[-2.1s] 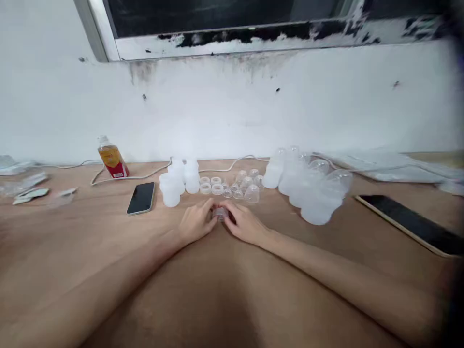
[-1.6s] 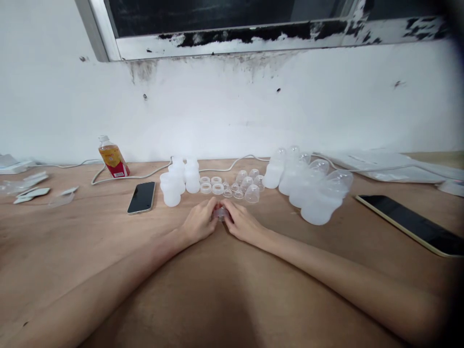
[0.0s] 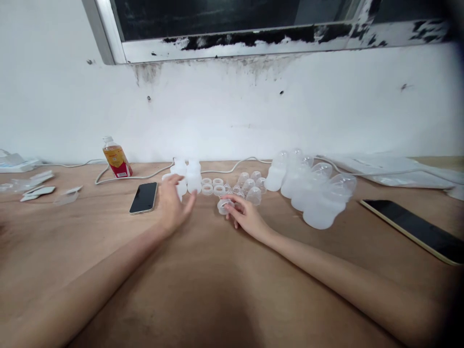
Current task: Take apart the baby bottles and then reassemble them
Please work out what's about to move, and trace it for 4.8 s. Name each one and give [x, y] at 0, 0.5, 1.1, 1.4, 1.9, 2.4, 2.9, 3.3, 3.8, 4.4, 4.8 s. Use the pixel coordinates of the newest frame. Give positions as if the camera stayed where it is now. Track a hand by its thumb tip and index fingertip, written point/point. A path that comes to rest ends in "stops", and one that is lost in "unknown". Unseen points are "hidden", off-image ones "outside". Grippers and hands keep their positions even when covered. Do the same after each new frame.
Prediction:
clear collar with nipple: [225, 206] [229, 202] [230, 196] [233, 194] [232, 205] [233, 206] [233, 210] [232, 213] [233, 211] [233, 207] [225, 197]
frosted baby bottle body: [171, 189] [193, 197] [208, 202] [210, 204] [212, 209] [214, 211] [214, 212] [215, 213] [216, 214] [216, 210] [210, 204]
left hand: [194, 191]/[184, 177] [201, 201]/[193, 187] [215, 211]/[207, 198] [214, 212]/[209, 197] [216, 220]/[216, 200] [216, 221]/[217, 201] [217, 223]/[218, 202] [216, 223]/[217, 204] [217, 223]/[217, 204] [216, 219]/[215, 200] [213, 213]/[208, 197]
right hand: [226, 205]/[220, 199] [234, 194]/[227, 195] [236, 195]/[237, 190] [236, 198]/[234, 190] [232, 214]/[229, 195] [231, 215]/[225, 194] [232, 213]/[225, 197] [230, 206]/[230, 216] [228, 218]/[225, 208] [242, 187]/[239, 198] [248, 195]/[255, 189]

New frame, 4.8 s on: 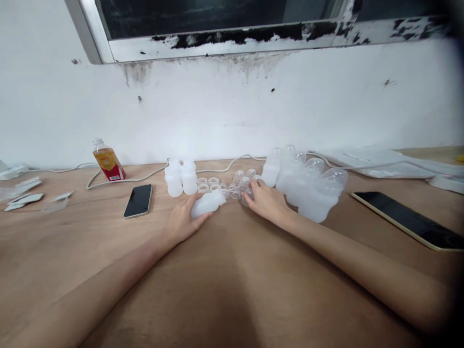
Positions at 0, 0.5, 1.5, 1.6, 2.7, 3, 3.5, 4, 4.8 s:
clear collar with nipple: [221, 196] [213, 191] [223, 200] [225, 202] [236, 198] [277, 173] hidden hidden hidden
frosted baby bottle body: [207, 204] [200, 200] [208, 207] [209, 209] [227, 219] [274, 196] [274, 185] stops
clear dome cap: [247, 194] [231, 201] [232, 196] [233, 198] [239, 194] [278, 165] [278, 161] stops
left hand: [210, 213]/[204, 197] [207, 207]/[200, 195] [211, 216]/[209, 197] [211, 219]/[210, 199] [230, 225]/[229, 206] [220, 221]/[219, 206] [222, 223]/[221, 210] [221, 226]/[221, 210] unknown
right hand: [244, 193]/[250, 187] [236, 194]/[231, 194] [237, 194]/[233, 189] [231, 205]/[229, 192] [235, 208]/[229, 186] [271, 185]/[274, 171] [274, 172]/[274, 163] [266, 173]/[264, 159] [223, 231]/[215, 213]

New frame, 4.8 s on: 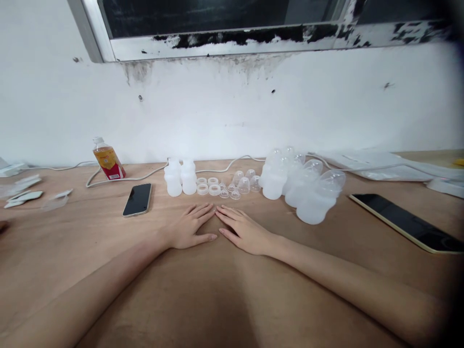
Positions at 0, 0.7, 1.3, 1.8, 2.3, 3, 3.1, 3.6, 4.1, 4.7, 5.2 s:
translucent screw collar: [215, 190] [215, 190] [213, 217] [207, 204] [211, 205] [211, 206] [211, 206] [215, 211] [220, 211] stops
clear silicone nipple: [235, 194] [235, 194] [229, 212] [228, 212] [233, 193] [233, 197] [235, 197] [219, 210] stops
right hand: [222, 231]/[213, 212] [235, 193]/[236, 187] [227, 217]/[224, 210] [228, 215]/[225, 210] [233, 198]/[230, 193] [231, 201]/[231, 194] [232, 202]/[232, 192] [225, 217]/[214, 216] [224, 206]/[218, 203] [224, 213]/[221, 213] [226, 214]/[221, 211]

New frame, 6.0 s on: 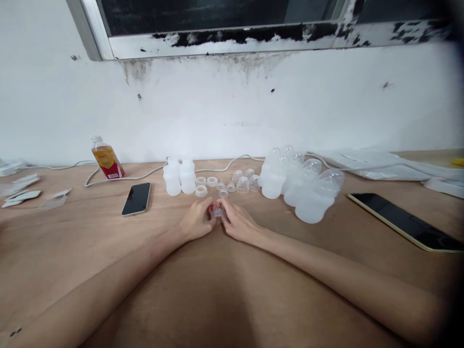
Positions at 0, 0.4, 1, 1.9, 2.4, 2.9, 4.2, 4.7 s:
translucent screw collar: [217, 213] [215, 211] [216, 212] [223, 201] [227, 198] [229, 197] [228, 200] [226, 200]
clear silicone nipple: [217, 212] [215, 212] [216, 213] [225, 201] [228, 198] [230, 197] stops
frosted baby bottle body: [188, 178] [188, 178] [188, 178] [188, 173] [202, 201] [204, 200] [207, 206] [205, 207]
left hand: [213, 217]/[216, 214] [215, 212]/[212, 208] [211, 211]/[214, 207] [196, 178]/[191, 161] [209, 206]/[199, 182] [211, 211]/[207, 197] stops
right hand: [224, 217]/[216, 209] [221, 213]/[217, 207] [218, 213]/[216, 206] [225, 197]/[221, 194] [233, 190]/[230, 189] [233, 190]/[228, 185] [229, 209]/[226, 194] [231, 208]/[224, 196]

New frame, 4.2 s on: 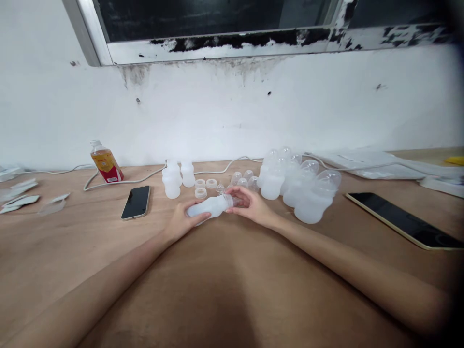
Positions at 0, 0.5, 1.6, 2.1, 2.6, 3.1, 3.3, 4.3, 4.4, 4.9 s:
left hand: [211, 213]/[208, 204] [209, 210]/[207, 202] [209, 220]/[208, 200] [208, 217]/[207, 199] [209, 219]/[208, 200] [209, 219]/[207, 197] [211, 222]/[208, 198] stops
right hand: [228, 210]/[225, 195] [230, 210]/[223, 198] [226, 205]/[224, 214] [225, 195]/[220, 197] [226, 198]/[223, 208] [222, 207]/[219, 204] [227, 215]/[217, 195] [228, 198]/[219, 200] [226, 201]/[217, 201] [220, 210]/[217, 201]

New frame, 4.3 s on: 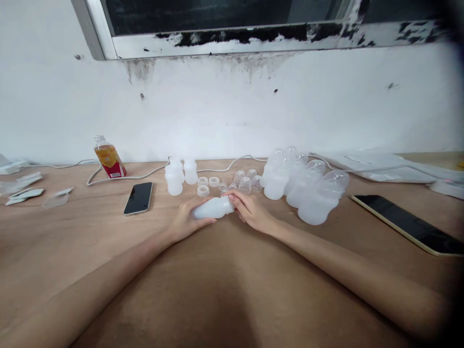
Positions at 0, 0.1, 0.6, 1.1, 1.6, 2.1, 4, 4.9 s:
translucent screw collar: [228, 204] [228, 204] [227, 203] [202, 180] [209, 183] [217, 190] hidden hidden
clear silicone nipple: hidden hidden [234, 201] [207, 173] [214, 177] [223, 186] hidden hidden
frosted baby bottle body: [210, 209] [210, 209] [210, 208] [194, 193] [198, 197] [204, 199] [284, 196] [286, 195]
clear dome cap: [245, 185] [245, 185] [245, 185] [244, 184] [237, 201] [236, 189] [292, 169] [296, 172]
left hand: [216, 221]/[213, 198] [215, 221]/[214, 198] [216, 219]/[214, 198] [200, 195]/[196, 190] [204, 199]/[201, 194] [209, 206]/[204, 194] [216, 215]/[217, 207] [216, 235]/[218, 209]
right hand: [231, 196]/[222, 198] [229, 199]/[220, 199] [223, 208]/[220, 199] [244, 190]/[242, 174] [233, 201]/[235, 191] [243, 186]/[239, 188] [284, 177]/[289, 168] [219, 235]/[214, 213]

